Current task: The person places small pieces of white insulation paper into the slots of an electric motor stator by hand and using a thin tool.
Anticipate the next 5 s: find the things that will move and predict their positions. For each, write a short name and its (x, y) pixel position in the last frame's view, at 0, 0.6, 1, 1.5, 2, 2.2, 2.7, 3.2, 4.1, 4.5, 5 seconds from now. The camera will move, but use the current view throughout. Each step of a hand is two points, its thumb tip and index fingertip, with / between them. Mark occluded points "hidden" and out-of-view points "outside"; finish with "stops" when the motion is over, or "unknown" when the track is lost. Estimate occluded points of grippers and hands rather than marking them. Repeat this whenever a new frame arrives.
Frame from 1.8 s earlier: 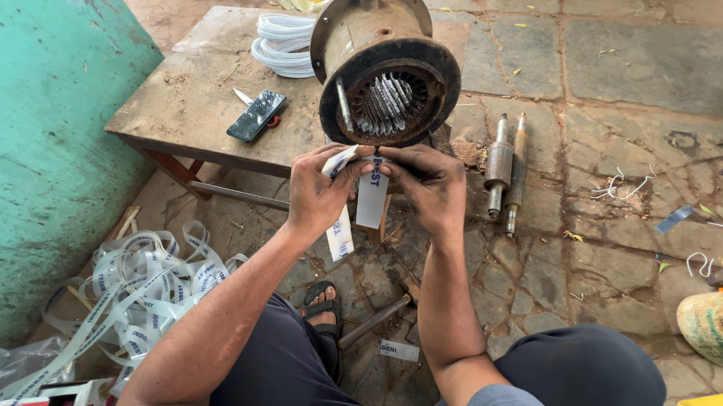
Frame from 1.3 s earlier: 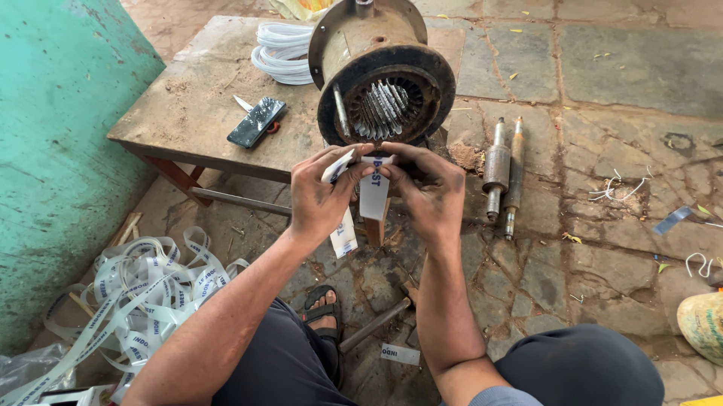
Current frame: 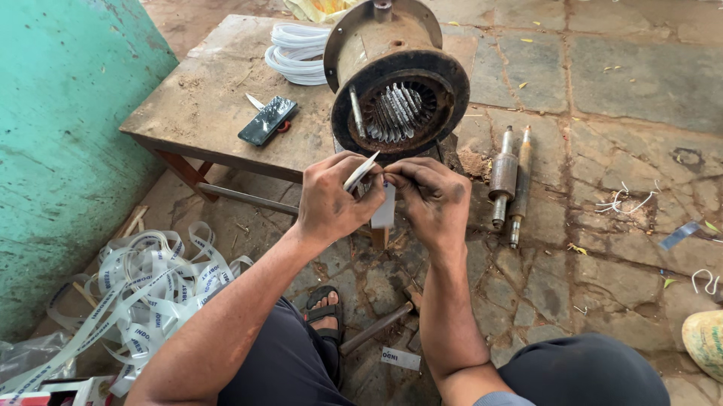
bunch of white printed insulation strips: (359, 175) (300, 146) (365, 182) (388, 187) (349, 161) (308, 158) (344, 192) (340, 200) (323, 207) (329, 203) (417, 224)
white printed insulation strip: (383, 203) (427, 196) (387, 210) (384, 208) (401, 172) (401, 146) (403, 206) (388, 185) (415, 173) (431, 135) (403, 104)
left hand: (380, 177)/(379, 169) (332, 141)/(326, 138) (390, 184)/(393, 171) (381, 190)/(382, 174) (378, 156)/(378, 154) (341, 133)/(340, 136) (392, 179)/(386, 173) (377, 172)/(382, 168) (359, 187)/(357, 185) (357, 202)/(352, 195) (415, 247)/(398, 238)
right hand: (394, 174)/(392, 163) (461, 174)/(462, 173) (402, 183)/(404, 175) (395, 185)/(406, 169) (380, 202)/(390, 177) (418, 179)/(421, 165) (407, 184)/(407, 175) (377, 188)/(389, 166) (411, 145)/(417, 136) (435, 121)/(437, 114) (406, 115)/(405, 109)

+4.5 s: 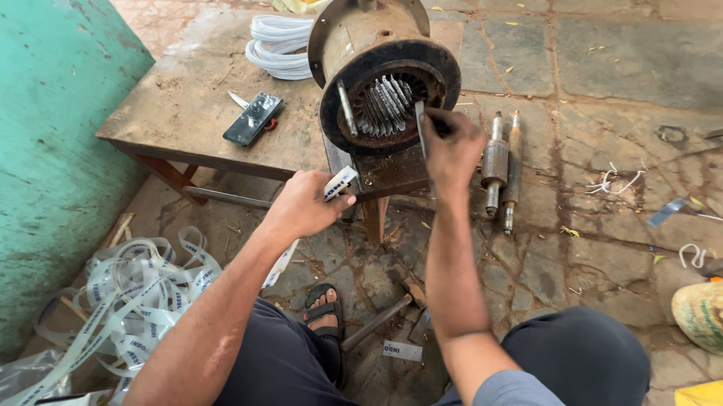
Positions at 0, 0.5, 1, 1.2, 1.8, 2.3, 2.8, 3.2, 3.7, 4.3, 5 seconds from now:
bunch of white printed insulation strips: (322, 203) (412, 220) (429, 229) (432, 232) (430, 236) (428, 233) (422, 231) (421, 233) (400, 223) (395, 222) (392, 215)
white printed insulation strip: (421, 131) (391, 101) (406, 93) (410, 91) (430, 121) (431, 118) (422, 114) (424, 106) hidden hidden hidden
left hand: (351, 201)/(345, 194) (410, 243)/(392, 235) (421, 255)/(404, 237) (424, 257)/(408, 238) (423, 259)/(405, 245) (420, 257)/(402, 242) (415, 254)/(398, 240) (415, 258)/(398, 242) (418, 234)/(398, 234) (429, 183)/(435, 192) (389, 164)/(411, 187)
right hand: (425, 117)/(427, 110) (394, 112)/(393, 105) (416, 114)/(419, 111) (420, 114)/(424, 113) (434, 145)/(452, 143) (444, 140)/(458, 146) (427, 135)/(440, 140) (431, 129)/(439, 135) (432, 130)/(436, 133) (444, 177)/(445, 153) (450, 176)/(445, 164)

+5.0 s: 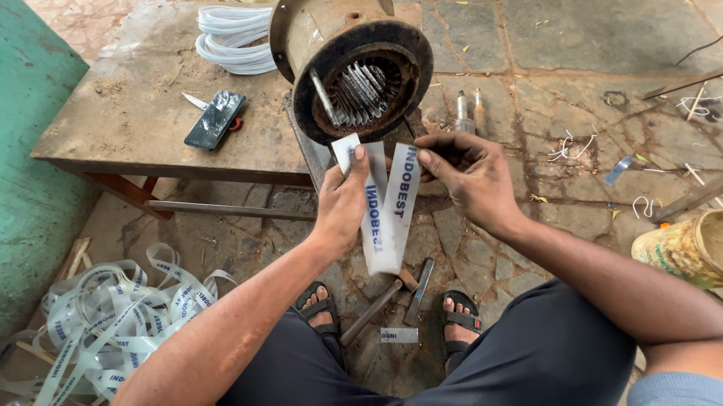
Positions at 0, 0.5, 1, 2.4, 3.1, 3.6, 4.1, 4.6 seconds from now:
bunch of white printed insulation strips: (369, 203) (353, 196) (359, 191) (366, 185) (365, 184) (379, 178) (394, 189) (393, 194)
white printed insulation strip: (400, 203) (400, 190) (396, 200) (394, 198) (398, 197) (407, 196) (416, 213) (419, 198)
left hand: (361, 153)/(385, 173) (388, 169)/(389, 152) (394, 174)/(394, 155) (391, 172)/(392, 161) (391, 171)/(395, 154) (394, 178)/(392, 165) (406, 189)/(390, 169) (400, 191)/(405, 172)
right hand: (422, 158)/(416, 147) (415, 172)/(411, 157) (410, 175)/(406, 158) (408, 171)/(405, 156) (408, 172)/(407, 151) (411, 170)/(410, 162) (427, 179)/(423, 173) (424, 181)/(424, 175)

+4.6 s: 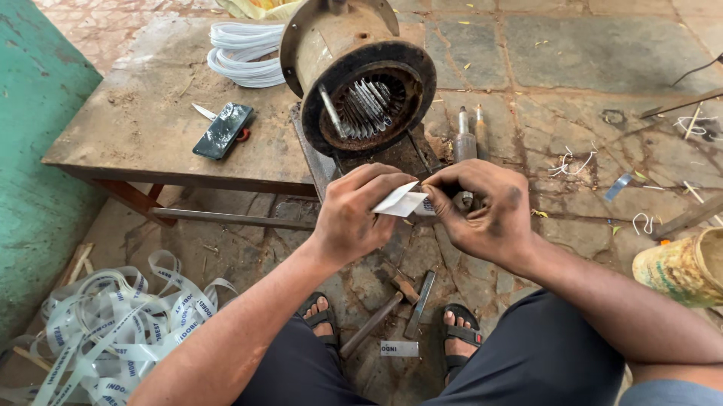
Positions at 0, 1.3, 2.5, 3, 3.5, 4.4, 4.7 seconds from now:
bunch of white printed insulation strips: (399, 201) (335, 182) (370, 224) (365, 223) (365, 221) (470, 280) (469, 281)
white printed insulation strip: (425, 205) (407, 156) (422, 196) (409, 179) (408, 180) (391, 96) (384, 93)
left hand: (405, 198)/(411, 179) (362, 160)/(361, 165) (402, 178)/(404, 181) (405, 189)/(407, 172) (400, 186)/(402, 178) (456, 300)/(445, 282) (454, 302)/(443, 283)
right hand: (430, 188)/(430, 182) (454, 161)/(449, 159) (406, 202)/(416, 166) (424, 188)/(420, 178) (418, 192)/(418, 173) (404, 112)/(400, 106) (393, 111)/(399, 103)

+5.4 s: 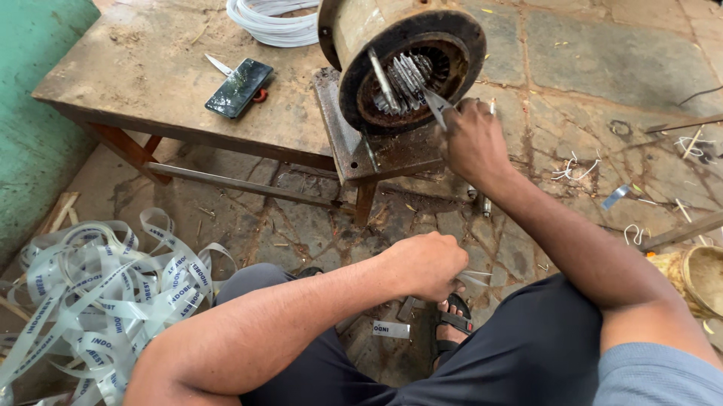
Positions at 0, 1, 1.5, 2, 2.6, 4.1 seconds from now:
bunch of white printed insulation strips: (473, 277) (464, 281) (460, 279) (456, 251) (395, 236) (413, 193)
left hand: (458, 292)/(450, 274) (446, 294)/(438, 275) (444, 294)/(435, 276) (458, 267)/(440, 263) (451, 221)/(429, 241) (437, 174)/(437, 189)
right hand: (438, 127)/(454, 124) (448, 127)/(451, 121) (444, 113)/(447, 113) (452, 110)/(455, 108) (464, 358)/(500, 324) (456, 158)/(461, 134)

